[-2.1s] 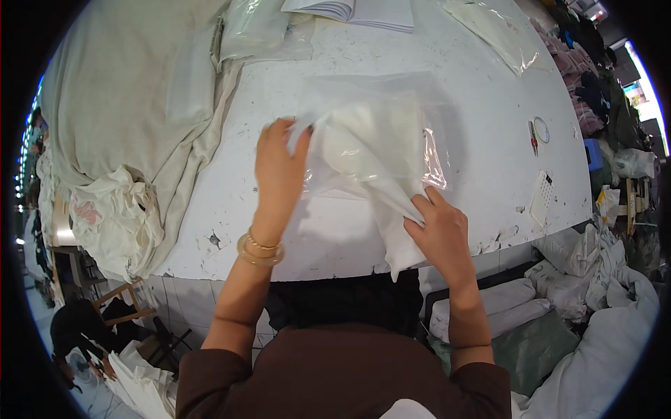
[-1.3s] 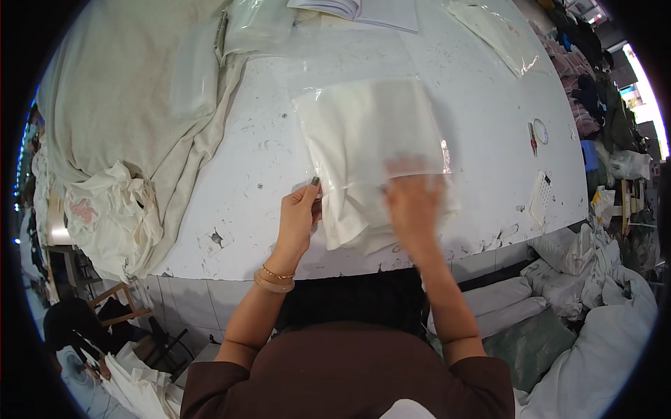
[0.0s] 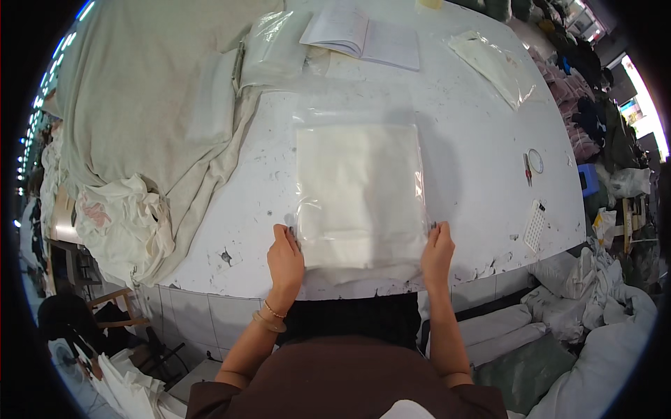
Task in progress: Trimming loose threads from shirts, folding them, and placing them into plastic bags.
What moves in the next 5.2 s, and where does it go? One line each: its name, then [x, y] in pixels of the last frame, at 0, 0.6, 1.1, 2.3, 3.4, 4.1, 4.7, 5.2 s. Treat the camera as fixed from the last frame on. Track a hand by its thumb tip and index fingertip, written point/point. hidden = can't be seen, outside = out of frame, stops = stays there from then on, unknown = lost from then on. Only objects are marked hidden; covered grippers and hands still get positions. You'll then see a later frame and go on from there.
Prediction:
folded white T-shirt: [359, 196] [355, 190] [353, 156] [363, 150] [363, 182] [363, 181] [360, 188] [412, 188]
clear plastic bag: [359, 186] [355, 178] [356, 164] [371, 178] [368, 203] [369, 205] [364, 205] [424, 213]
left hand: [289, 231]/[286, 230] [290, 238]/[292, 237] [286, 213]/[285, 216] [324, 261]/[316, 263] [335, 154]/[338, 147] [366, 239]/[368, 201] [412, 257]/[419, 223] [288, 215]/[297, 198]
right hand: [433, 218]/[431, 220] [432, 222]/[430, 231] [428, 208]/[426, 221] [469, 225]/[459, 227] [339, 260]/[327, 246] [391, 212]/[412, 187] [449, 209]/[444, 206] [457, 178]/[443, 155]

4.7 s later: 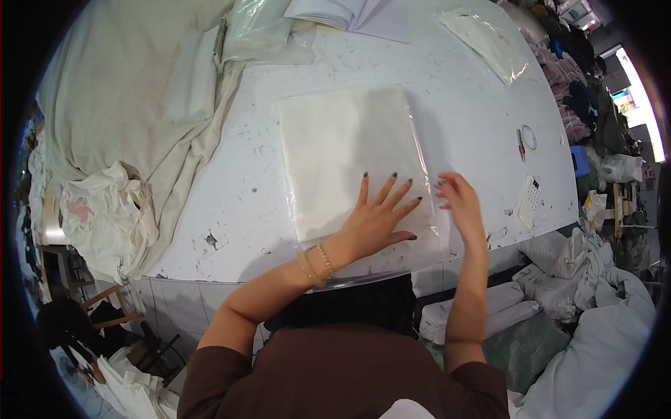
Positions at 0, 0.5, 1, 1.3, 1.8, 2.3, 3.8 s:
folded white T-shirt: [351, 162] [408, 162] [370, 132] [370, 139] [345, 115] stops
clear plastic bag: [356, 180] [421, 189] [367, 147] [368, 154] [347, 127] [348, 129] [349, 132]
left hand: [407, 234]/[414, 199] [277, 193]/[286, 173] [291, 201]/[295, 191] [304, 202]/[305, 194] [293, 180]/[291, 180] [344, 207]/[343, 192] [423, 212]/[428, 224]
right hand: [444, 184]/[439, 181] [458, 151]/[441, 128] [319, 221]/[294, 192] [437, 216]/[435, 216] [417, 168]/[417, 172] [384, 222]/[381, 211] [430, 184]/[431, 189]

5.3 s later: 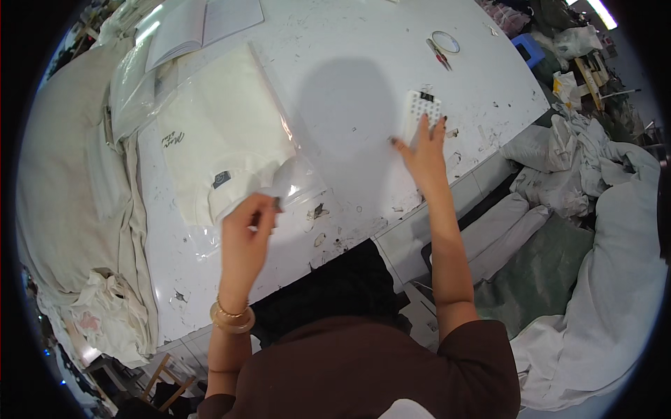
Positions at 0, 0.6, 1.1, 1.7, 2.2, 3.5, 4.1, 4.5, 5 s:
folded white T-shirt: [222, 134] [222, 134] [222, 134] [222, 134] [222, 134] [222, 134] [222, 134] [222, 134] [233, 169]
clear plastic bag: [231, 149] [231, 149] [231, 149] [231, 149] [231, 149] [231, 149] [231, 149] [231, 149] [240, 182]
sticker sheets with binder clip: [421, 119] [402, 139] [407, 152] [406, 149] [408, 153] [465, 104] stops
left hand: [271, 204]/[275, 209] [353, 202]/[351, 207] [383, 122]/[390, 152] [407, 161]/[412, 157] [414, 148]/[416, 151] [318, 202]/[299, 168] unknown
right hand: [399, 139]/[431, 115] [425, 171]/[418, 147] [432, 146]/[432, 141] [429, 160]/[427, 141] [426, 155]/[426, 142] [278, 111]/[278, 105] [282, 113]/[284, 108] [279, 106]/[300, 85] [239, 117]/[244, 116]

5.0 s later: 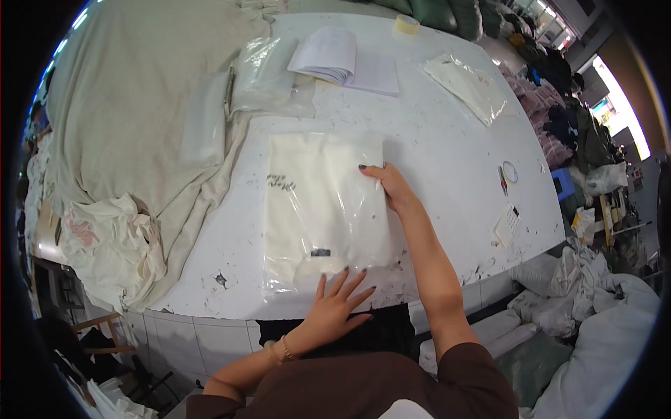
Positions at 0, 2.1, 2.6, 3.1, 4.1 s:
folded white T-shirt: [325, 201] [450, 81] stops
clear plastic bag: [325, 214] [457, 86] stops
white T-shirt with shark print: hidden outside [116, 205] [274, 193] [322, 228]
right hand: [362, 166]/[358, 166] [425, 169]/[428, 176] [209, 286]/[182, 205] [482, 257]/[487, 224] [386, 138]/[388, 128]

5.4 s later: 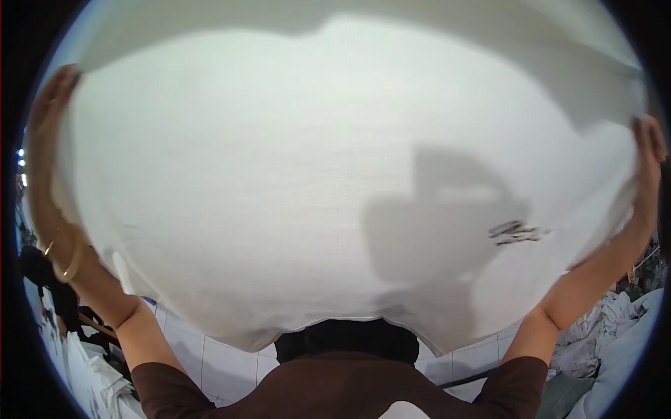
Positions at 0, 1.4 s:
white T-shirt with shark print: [346, 178] [347, 233]
left hand: [66, 85]/[67, 79] [315, 170]/[314, 163]
right hand: [637, 118]/[634, 109] [342, 159]/[325, 165]

